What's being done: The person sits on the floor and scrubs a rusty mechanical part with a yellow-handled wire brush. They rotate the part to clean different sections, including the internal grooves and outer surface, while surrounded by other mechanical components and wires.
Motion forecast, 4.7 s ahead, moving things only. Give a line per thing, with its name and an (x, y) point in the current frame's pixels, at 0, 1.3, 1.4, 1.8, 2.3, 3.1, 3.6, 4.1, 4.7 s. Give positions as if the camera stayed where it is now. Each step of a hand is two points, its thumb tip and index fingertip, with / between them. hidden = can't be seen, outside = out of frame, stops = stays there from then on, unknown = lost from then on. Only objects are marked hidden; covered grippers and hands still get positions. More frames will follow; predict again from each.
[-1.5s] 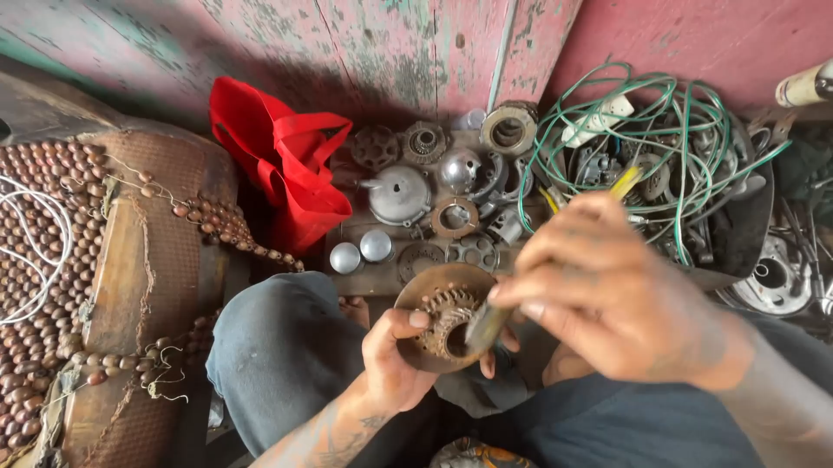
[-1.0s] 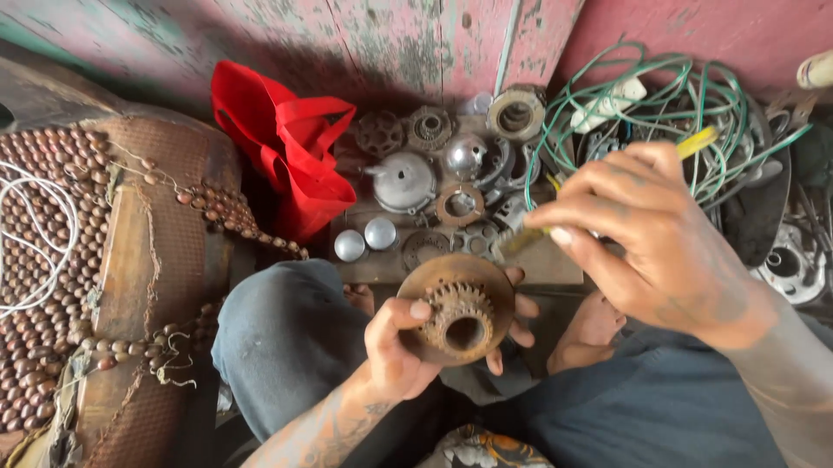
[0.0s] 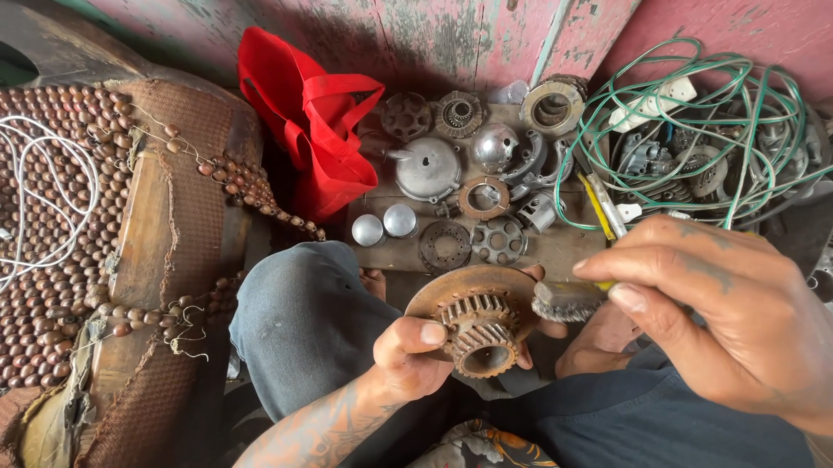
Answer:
rusty gear with round plate: (475, 321) (464, 305) (446, 293) (446, 331) (376, 290) (447, 322) (447, 318) (421, 296) (453, 335)
yellow-handled wire brush: (601, 286) (508, 290) (527, 318) (531, 304) (523, 298) (517, 310) (517, 308) (534, 299) (527, 328)
left hand: (443, 335)/(532, 271) (441, 300)/(509, 274) (417, 288)/(495, 259) (441, 373)/(470, 264) (377, 330)/(379, 226) (453, 359)/(461, 261) (453, 352)/(467, 259) (420, 344)/(427, 239) (465, 376)/(471, 265)
right hand: (620, 289)/(584, 271) (528, 291)/(507, 278) (544, 311)/(522, 298) (550, 306)/(532, 293) (537, 295)/(537, 286) (536, 309)/(519, 295) (540, 303)/(525, 294) (551, 295)/(538, 279) (548, 325)/(529, 313)

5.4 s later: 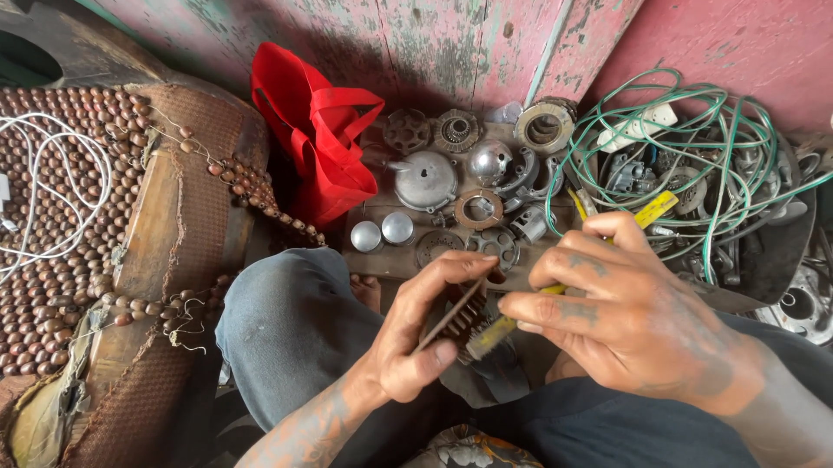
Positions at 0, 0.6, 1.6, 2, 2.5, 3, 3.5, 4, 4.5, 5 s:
rusty gear with round plate: (458, 319) (480, 341) (438, 315) (471, 323) (449, 286) (459, 276) (454, 275) (469, 301) (460, 288) (460, 285)
yellow-handled wire brush: (508, 322) (512, 347) (551, 306) (514, 331) (549, 292) (507, 299) (511, 302) (507, 323) (525, 298) (509, 317)
left hand: (451, 347)/(491, 271) (460, 371)/(511, 302) (423, 349)/(461, 261) (442, 348)/(505, 278) (417, 268)/(478, 234) (450, 289)/(481, 226) (438, 292)/(473, 220) (483, 343)/(481, 237) (457, 315)/(471, 226) (462, 314)/(472, 226)
right hand: (526, 319)/(504, 310) (528, 343)/(509, 336) (577, 308)/(547, 293) (536, 328)/(511, 314) (563, 299)/(551, 283) (563, 319)/(519, 296) (539, 316)/(524, 299) (510, 329)/(518, 321) (536, 314)/(540, 296) (533, 332)/(527, 319)

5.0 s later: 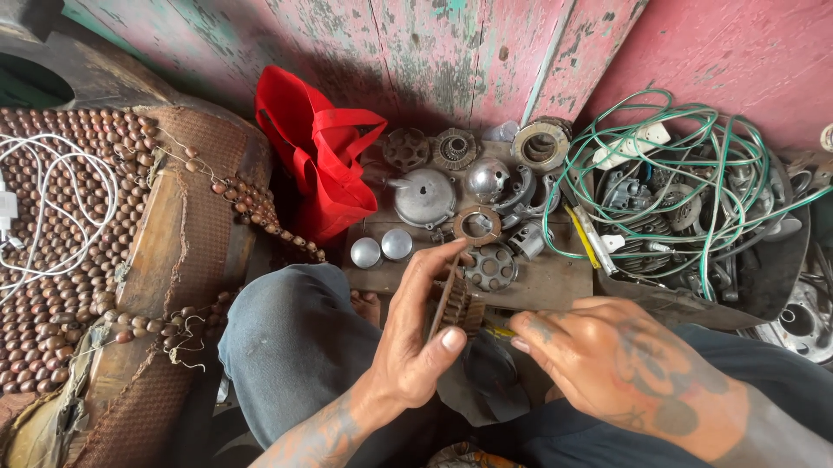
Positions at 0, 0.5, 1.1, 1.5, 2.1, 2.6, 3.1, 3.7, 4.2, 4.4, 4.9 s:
rusty gear with round plate: (454, 302) (453, 312) (449, 331) (432, 316) (446, 322) (463, 328) (453, 327) (462, 334) (458, 332) (454, 333) (465, 335)
yellow-handled wire brush: (505, 333) (506, 334) (512, 326) (497, 325) (505, 334) (498, 337) (528, 337) (508, 331) (507, 333) (518, 337) (509, 338)
left hand: (455, 331)/(467, 244) (468, 346)/(464, 249) (462, 378)/(456, 262) (426, 367)/(436, 253) (439, 379)/(449, 261) (462, 376)/(474, 268) (440, 377)/(464, 265) (459, 379)/(479, 272) (452, 384)/(474, 273) (446, 380)/(472, 273) (457, 380)/(486, 280)
right hand: (529, 348)/(522, 335) (527, 349)/(530, 343) (548, 343)/(530, 329) (520, 341)/(514, 324) (522, 354)/(519, 318) (508, 352)/(504, 324) (544, 355)/(539, 325) (518, 344)/(521, 318) (515, 344)/(520, 319) (522, 355)/(529, 325) (514, 352)/(520, 322)

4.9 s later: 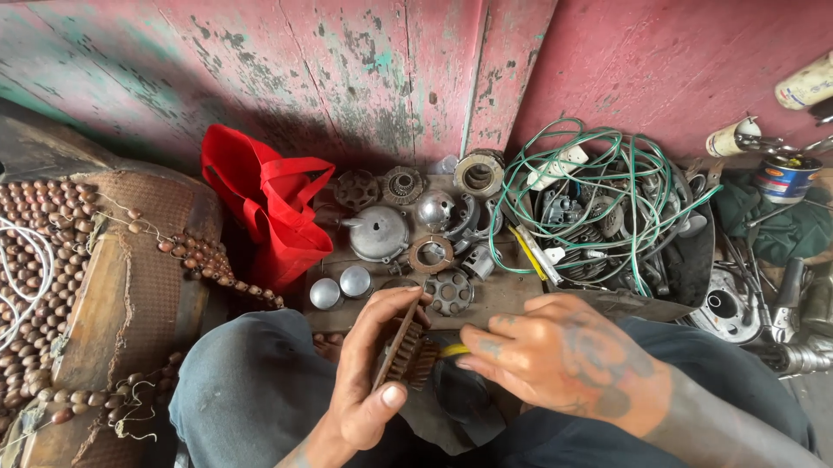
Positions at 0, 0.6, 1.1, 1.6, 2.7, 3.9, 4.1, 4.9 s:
left hand: (397, 388)/(423, 296) (403, 389)/(428, 296) (385, 383)/(402, 287) (402, 364)/(425, 286) (406, 392)/(429, 299) (404, 377)/(423, 290) (414, 358)/(426, 288) (415, 368)/(420, 282)
right hand: (461, 362)/(464, 333) (467, 359)/(473, 339) (471, 366)/(478, 340) (472, 365)/(473, 334) (476, 369)/(482, 372) (478, 370)/(466, 340) (465, 379)/(457, 352) (484, 368)/(473, 347)

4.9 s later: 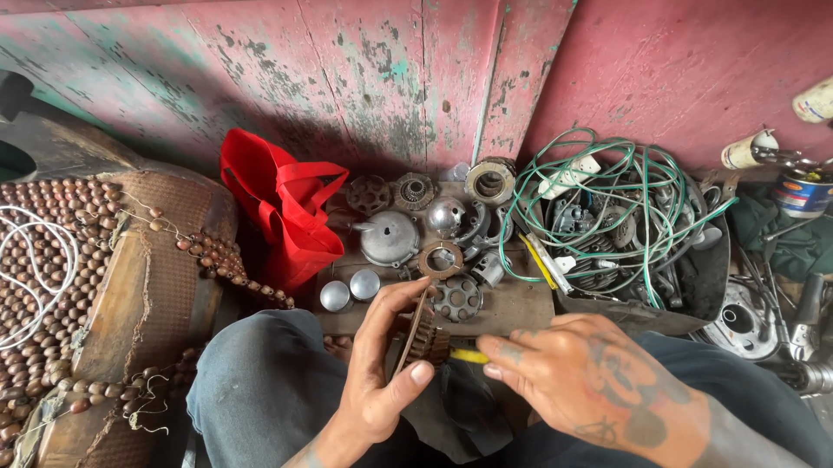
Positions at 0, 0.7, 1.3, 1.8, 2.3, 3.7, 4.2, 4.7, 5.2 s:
rusty gear with round plate: (422, 338) (416, 341) (416, 344) (404, 338) (423, 346) (544, 244) (511, 238) (477, 254) (434, 238)
yellow-handled wire brush: (474, 356) (477, 359) (466, 355) (468, 354) (457, 352) (562, 263) (555, 261) hidden hidden
left hand: (424, 366)/(430, 283) (406, 364)/(431, 288) (405, 369)/(436, 295) (385, 364)/(418, 287) (418, 373)/(435, 294) (551, 269)/(550, 192) (519, 259)/(519, 204) (487, 267)/(487, 220) (446, 247)/(449, 205)
right hand: (492, 371)/(481, 350) (487, 377)/(504, 369) (483, 366)/(509, 369) (485, 366)/(510, 364) (469, 367)/(488, 360) (580, 263)/(590, 272) (569, 261)/(587, 270) (527, 265)/(545, 272) (475, 246)/(486, 250)

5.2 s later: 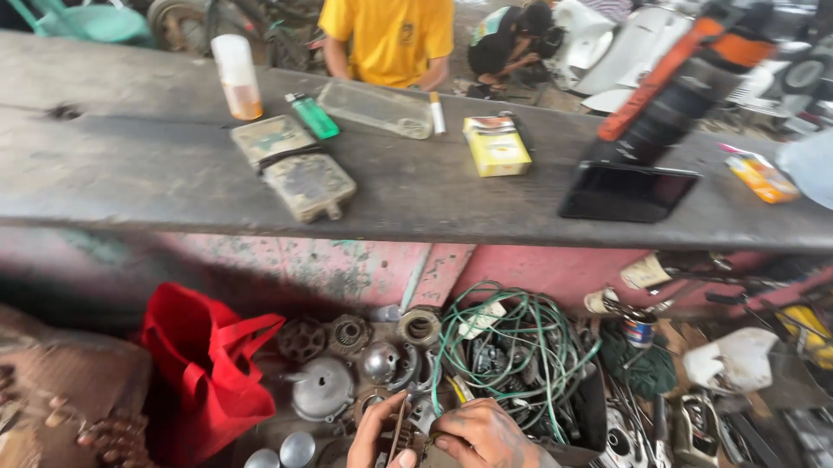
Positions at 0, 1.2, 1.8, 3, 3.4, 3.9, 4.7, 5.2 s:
rusty gear with round plate: (398, 434) (378, 422) outside outside outside outside (398, 467) (366, 449)
yellow-handled wire brush: hidden hidden outside (427, 439) (442, 443) (436, 465) (470, 451) (432, 456)
left hand: (413, 448)/(408, 394) (388, 430)/(387, 400) outside/(410, 452) outside/(349, 427) outside/(368, 424) outside/(384, 430) outside/(401, 410) outside/(354, 403)
right hand: (432, 437)/(439, 435) (423, 423)/(411, 422) outside (440, 436)/(417, 413) (454, 441)/(434, 415) (447, 464)/(426, 441) (479, 458)/(466, 428) (453, 458)/(432, 441)

